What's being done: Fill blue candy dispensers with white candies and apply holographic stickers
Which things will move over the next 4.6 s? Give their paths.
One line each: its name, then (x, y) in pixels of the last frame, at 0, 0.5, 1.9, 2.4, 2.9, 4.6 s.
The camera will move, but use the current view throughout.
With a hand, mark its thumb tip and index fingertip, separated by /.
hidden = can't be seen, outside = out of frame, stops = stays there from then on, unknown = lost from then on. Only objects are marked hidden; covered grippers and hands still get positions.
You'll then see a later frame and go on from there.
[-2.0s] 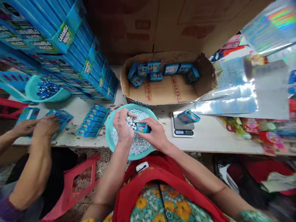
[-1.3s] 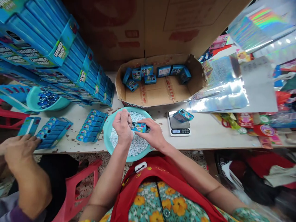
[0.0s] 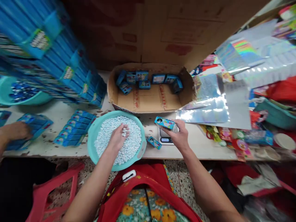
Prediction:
blue candy dispenser: (165, 123) (133, 132) (176, 125) (173, 124) (173, 124) (46, 122)
blue candy dispenser: (125, 88) (125, 88) (125, 88) (128, 90) (130, 93) hidden
left hand: (124, 124)/(127, 126) (119, 122)/(125, 123) (133, 93)/(128, 87) unknown
right hand: (164, 128)/(168, 122) (133, 134)/(131, 128) (177, 125)/(180, 122) (188, 126)/(198, 121) (184, 118)/(189, 113) unknown

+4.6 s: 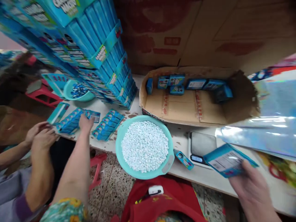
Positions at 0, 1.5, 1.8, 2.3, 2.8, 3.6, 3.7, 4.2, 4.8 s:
blue candy dispenser: (92, 116) (97, 142) (97, 142) (97, 142) (97, 142) (97, 142) (97, 142) (97, 142) hidden
blue candy dispenser: hidden (153, 148) (155, 146) (156, 144) (156, 145) (166, 144) (166, 144) (154, 147) (156, 145)
left hand: (95, 118)/(88, 116) (140, 129)/(140, 131) (141, 125)/(143, 131) (142, 124)/(145, 130) (150, 130)/(150, 132) (153, 137)/(152, 134) (151, 138)/(151, 137) (141, 130)/(141, 132) (142, 127)/(142, 132)

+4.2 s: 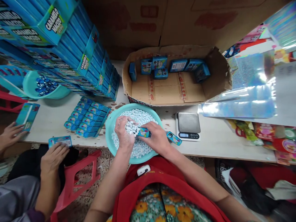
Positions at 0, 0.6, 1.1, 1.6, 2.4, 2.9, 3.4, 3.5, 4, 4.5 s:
blue candy dispenser: (143, 132) (144, 129) (142, 130) (144, 127) (206, 116) (208, 116) (208, 116) (208, 116) (208, 116) (178, 120)
left hand: (126, 117)/(127, 120) (128, 113)/(129, 119) (130, 110)/(131, 116) (131, 109)/(131, 116) (157, 118)/(156, 114) (176, 115)/(177, 115) (191, 109)/(191, 109) (193, 109)/(193, 109) (169, 110)/(167, 111) (138, 112)/(139, 118)
right hand: (141, 135)/(141, 128) (140, 134)/(142, 126) (140, 133)/(140, 125) (141, 130)/(141, 122) (202, 119)/(207, 114) (200, 146)/(200, 143) (188, 149)/(190, 149) (188, 149)/(190, 149) (204, 128)/(217, 123) (176, 124)/(179, 115)

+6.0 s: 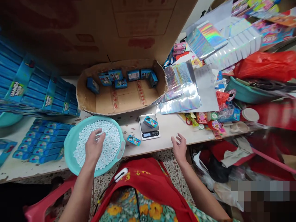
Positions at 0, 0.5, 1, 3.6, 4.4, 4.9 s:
blue candy dispenser: (134, 141) (134, 141) (134, 141) (149, 123) (152, 121) (152, 121)
blue candy dispenser: (150, 122) (150, 122) (153, 121) (18, 166) stops
blue candy dispenser: (116, 75) (116, 75) (116, 75) (116, 75) (117, 78) (156, 135)
left hand: (105, 133)/(103, 130) (138, 120)/(137, 113) (152, 124)/(155, 117) unknown
right hand: (173, 137)/(178, 133) (179, 146)/(183, 144) (171, 149)/(174, 146) (150, 123)/(154, 115) (178, 141)/(181, 138) (156, 137)/(160, 131)

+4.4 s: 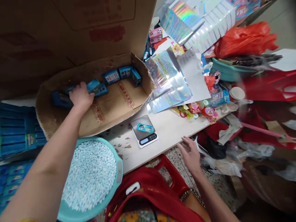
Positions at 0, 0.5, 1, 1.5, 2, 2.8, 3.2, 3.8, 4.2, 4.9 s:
blue candy dispenser: (145, 128) (145, 128) (133, 132) outside outside outside stops
blue candy dispenser: (90, 87) (154, 148) (161, 149) (104, 157) (94, 163) (102, 161) (90, 170) (71, 177) (87, 191) (117, 164)
left hand: (97, 92)/(84, 87) (152, 162)/(149, 149) (132, 141)/(128, 131) outside outside outside outside (66, 195)/(62, 186) (86, 221)/(89, 218) (82, 163)/(81, 163)
right hand: (179, 144)/(181, 139) (155, 155)/(157, 142) (161, 154)/(164, 140) (96, 160)/(104, 149) (86, 168)/(95, 153) (93, 163)/(102, 151) (80, 173)/(90, 159) (85, 167)/(90, 150) (72, 203)/(73, 175) (111, 165)/(115, 153)

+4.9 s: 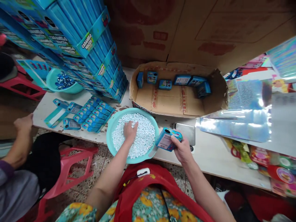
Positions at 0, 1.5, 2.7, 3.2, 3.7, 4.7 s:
blue candy dispenser: (169, 139) (139, 133) (144, 128) (156, 133) (140, 135) (137, 131)
left hand: (137, 123)/(134, 123) (126, 115)/(128, 120) (125, 112)/(130, 113) (147, 126)/(145, 125) (128, 121)/(128, 124) (123, 113)/(125, 118)
right hand: (171, 136)/(172, 131) (134, 137)/(137, 130) (142, 133)/(144, 126) (153, 136)/(157, 128) (138, 137)/(139, 131) (135, 133)/(136, 127)

